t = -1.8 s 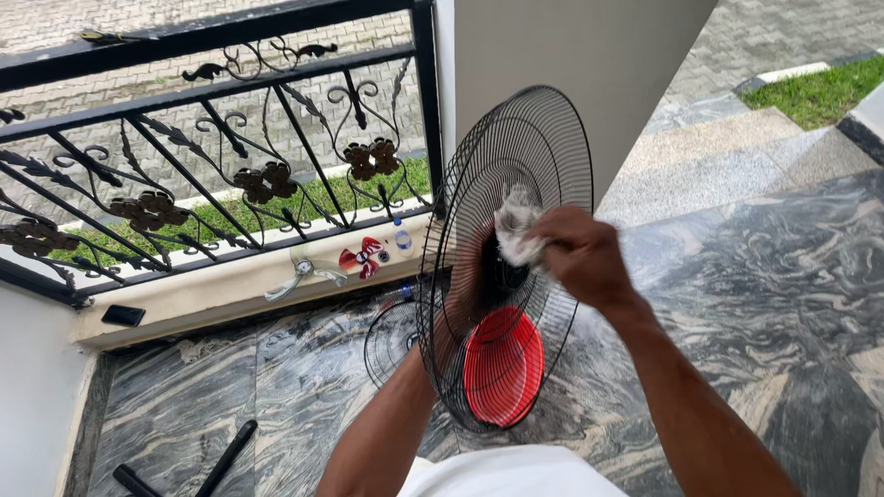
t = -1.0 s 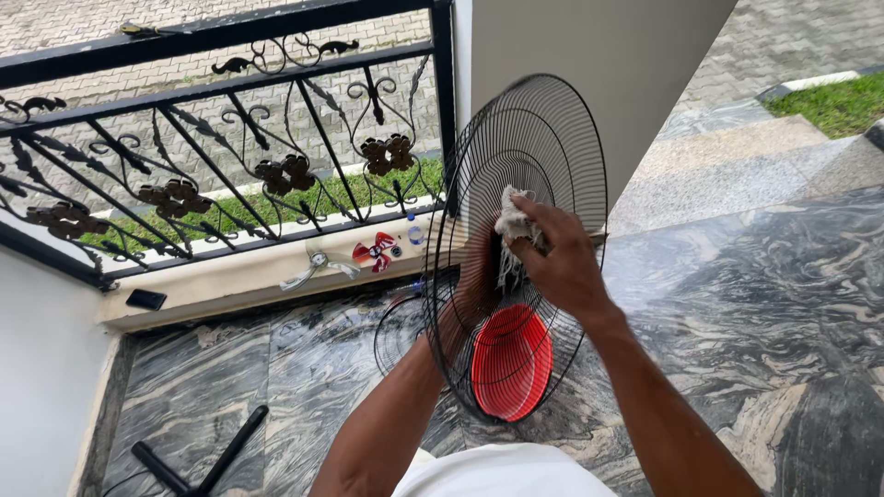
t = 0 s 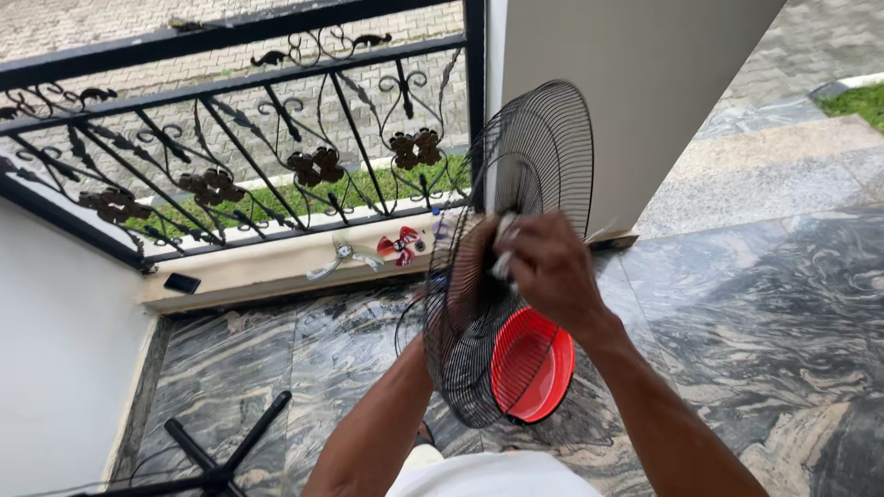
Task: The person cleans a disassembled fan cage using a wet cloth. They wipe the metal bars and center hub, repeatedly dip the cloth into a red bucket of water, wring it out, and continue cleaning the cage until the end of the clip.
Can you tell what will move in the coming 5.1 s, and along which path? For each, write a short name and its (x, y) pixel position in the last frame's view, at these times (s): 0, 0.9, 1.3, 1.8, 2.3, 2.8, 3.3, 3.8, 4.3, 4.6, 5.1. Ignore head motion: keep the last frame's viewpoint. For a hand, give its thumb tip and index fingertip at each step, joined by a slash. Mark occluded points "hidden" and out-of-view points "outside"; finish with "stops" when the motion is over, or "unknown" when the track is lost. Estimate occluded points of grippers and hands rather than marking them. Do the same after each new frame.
black wire fan cage with vented hub: (503, 255) (508, 260) (510, 260) (514, 263) (516, 264) (517, 265) (514, 262) (522, 263) stops
white cleaning cloth: (506, 248) (577, 226) (549, 253) (561, 249) (551, 261) (554, 260) (531, 259) (548, 290) stops
left hand: (484, 224)/(509, 227) (487, 228)/(511, 224) (497, 227)/(519, 234) (499, 232)/(519, 241) (498, 242)/(518, 240) (501, 237)/(526, 233) (499, 231)/(525, 236) (506, 232)/(526, 234) (509, 238)/(527, 241) (514, 238)/(531, 242) (516, 243)/(530, 247)
right hand: (518, 253)/(504, 247) (593, 195)/(577, 202) (549, 208)/(549, 215) (568, 234)/(560, 226) (548, 249)/(544, 236) (552, 249)/(546, 243) (534, 251)/(530, 236) (538, 245)/(532, 231) (529, 250)/(527, 236) stops

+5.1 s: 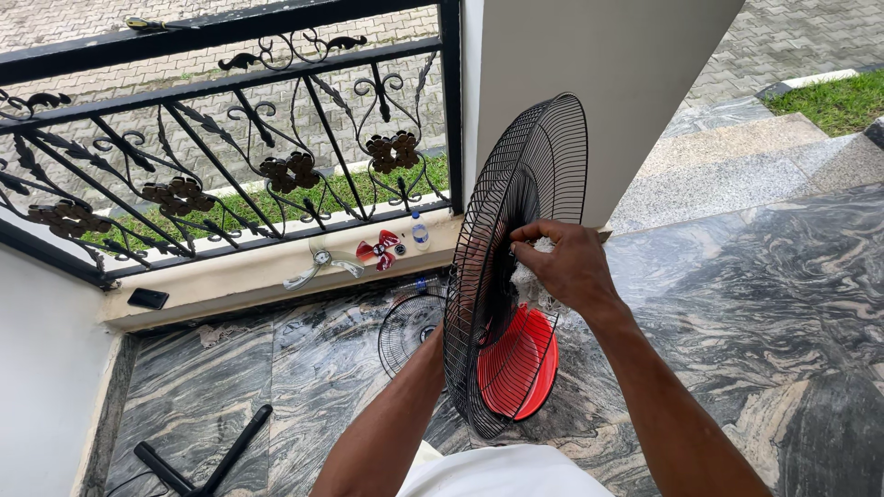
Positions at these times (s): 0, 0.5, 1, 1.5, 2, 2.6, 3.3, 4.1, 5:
black wire fan cage with vented hub: (508, 264) (512, 263) (516, 268) (514, 273) (511, 264) (466, 246) (457, 243) (443, 242) (390, 261)
white cleaning cloth: (532, 284) (535, 287) (536, 284) (532, 285) (551, 290) (689, 310) (528, 257) (603, 226) (605, 291)
left hand: (497, 242)/(510, 246) (494, 236)/(509, 243) (498, 238)/(512, 248) (495, 238)/(508, 251) (485, 232)/(513, 235) (432, 214)/(464, 204) (419, 220)/(453, 203) (403, 213)/(438, 192) (349, 243)/(383, 220)
right hand: (515, 248)/(515, 238) (527, 241)/(527, 241) (519, 251)/(521, 242) (518, 250)/(524, 250) (547, 245)/(547, 246) (689, 262)/(691, 256) (531, 261)/(526, 225) (626, 234)/(626, 212) (594, 265)/(603, 255)

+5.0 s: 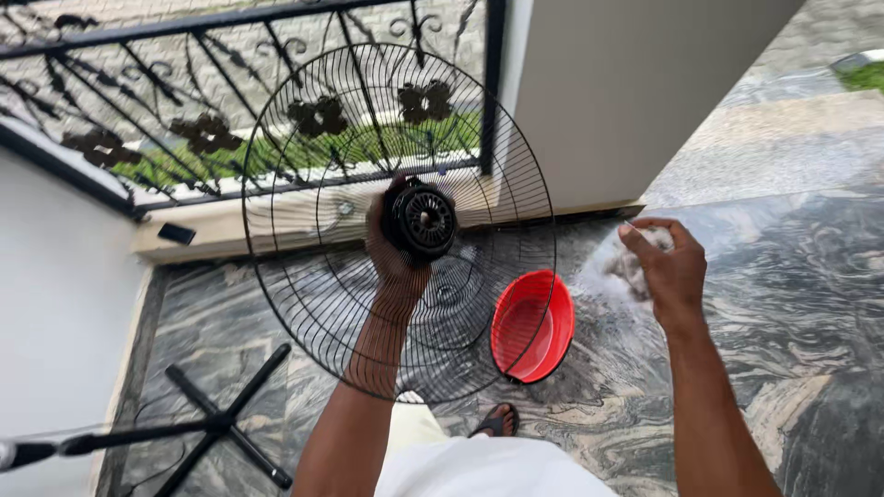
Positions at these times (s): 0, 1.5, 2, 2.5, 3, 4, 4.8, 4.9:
black wire fan cage with vented hub: (414, 221) outside outside outside (98, 124) (170, 169) (214, 208) (214, 208)
white cleaning cloth: (630, 261) (203, 285) (385, 314) (371, 300) (355, 256) (316, 263) (354, 315) (363, 316)
left hand: (375, 201)/(409, 179) (164, 277)/(186, 256) (173, 305)/(189, 288) (224, 285)/(245, 271) (245, 297)/(249, 302) (272, 273)/(261, 285) (333, 299)/(329, 303) (348, 308)/(346, 311)
right hand: (620, 235)/(630, 225) (235, 323)/(186, 315) (361, 270)/(368, 293) (357, 271)/(352, 279) (342, 243)/(348, 250) (306, 251)/(314, 255) (354, 299)/(360, 305) (364, 299)/(368, 306)

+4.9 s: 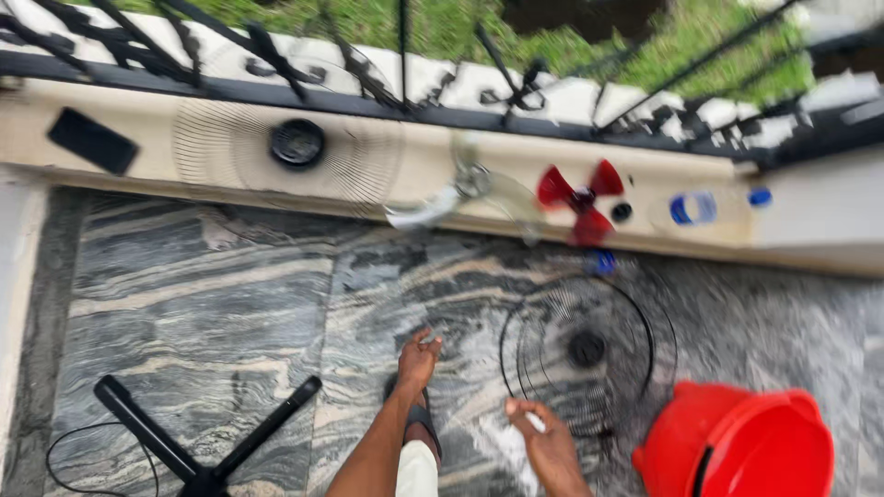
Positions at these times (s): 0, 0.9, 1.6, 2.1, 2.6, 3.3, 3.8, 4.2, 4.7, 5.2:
black wire fan cage with solid hub: (587, 349) (593, 375) outside outside outside hidden hidden hidden hidden hidden
white cleaning cloth: (506, 442) outside outside outside outside hidden hidden hidden hidden hidden
left hand: (442, 335)/(430, 326) (516, 393)/(516, 392) outside outside outside outside outside outside outside outside
right hand: (511, 406)/(511, 410) outside outside outside outside outside unknown

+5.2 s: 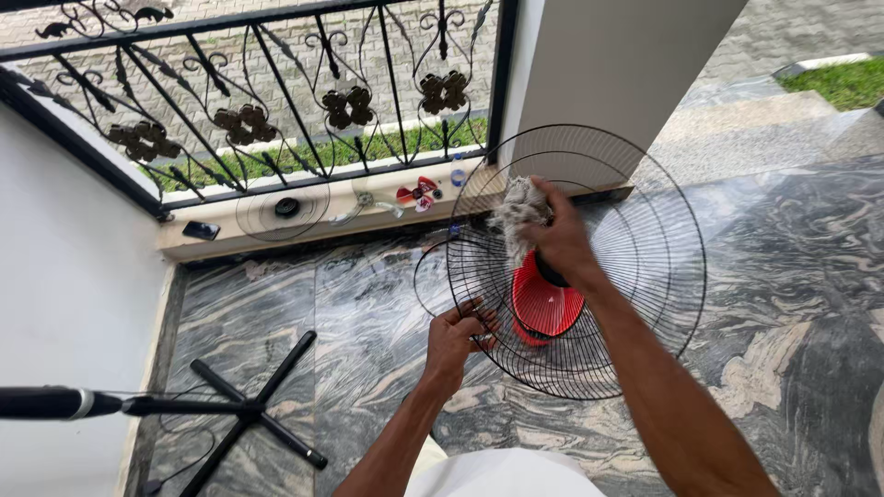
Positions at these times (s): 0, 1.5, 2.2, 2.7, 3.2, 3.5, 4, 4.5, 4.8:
black wire fan cage with solid hub: (564, 260) (511, 181) (495, 146) (486, 107) (535, 139) (536, 121) (575, 124) (535, 80) (546, 121)
white cleaning cloth: (518, 215) (479, 209) (475, 193) (507, 147) (508, 217) (530, 166) (487, 188) (565, 133) (512, 237)
left hand: (478, 326)/(486, 308) (441, 268)/(416, 223) (421, 243)/(397, 199) (396, 205)/(385, 174) (430, 196)/(434, 171) (471, 206)/(462, 183) (441, 198)/(480, 188) (475, 181)/(457, 146) (458, 184)/(460, 166)
right hand: (512, 232)/(523, 195) (477, 221)/(478, 198) (474, 210)/(470, 187) (507, 177)/(501, 143) (515, 236)/(505, 214) (528, 182)/(518, 158) (495, 213)/(481, 179) (581, 161)/(564, 117) (528, 250)/(505, 233)

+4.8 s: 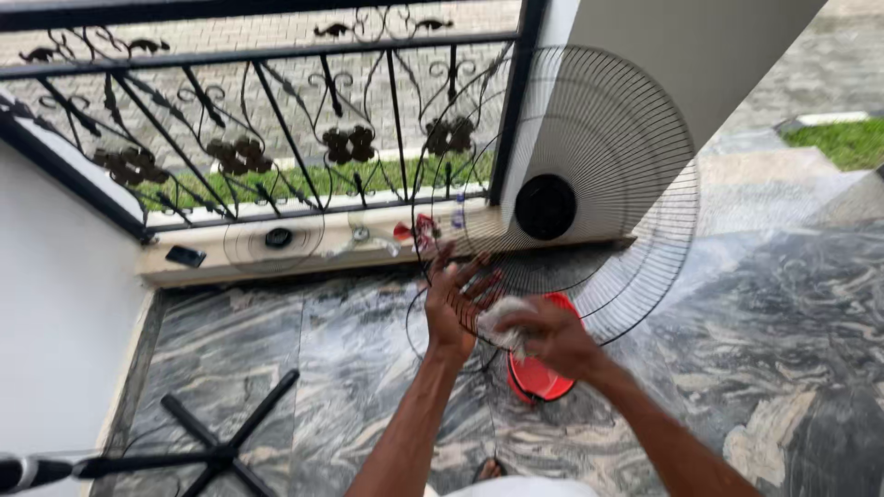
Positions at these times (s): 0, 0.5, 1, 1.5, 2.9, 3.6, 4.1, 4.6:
black wire fan cage with solid hub: (546, 206) (536, 206) (552, 206) (546, 189) (550, 176) (544, 177) (534, 185) (523, 241)
white cleaning cloth: (506, 323) (471, 302) (475, 281) (520, 254) (519, 219) (541, 274) (670, 268) (590, 286)
left hand: (451, 265)/(454, 242) (432, 263)/(459, 246) (415, 272)/(462, 250) (410, 264)/(442, 236) (422, 265)/(465, 243) (406, 264)/(453, 239) (401, 247)/(423, 221) (475, 321)/(446, 279)
right hand: (523, 338)/(499, 320) (469, 327)/(456, 294) (481, 301)/(474, 272) (526, 273)/(520, 241) (509, 251)/(500, 226) (556, 274)/(545, 251) (656, 268)/(686, 252) (591, 290)/(616, 269)

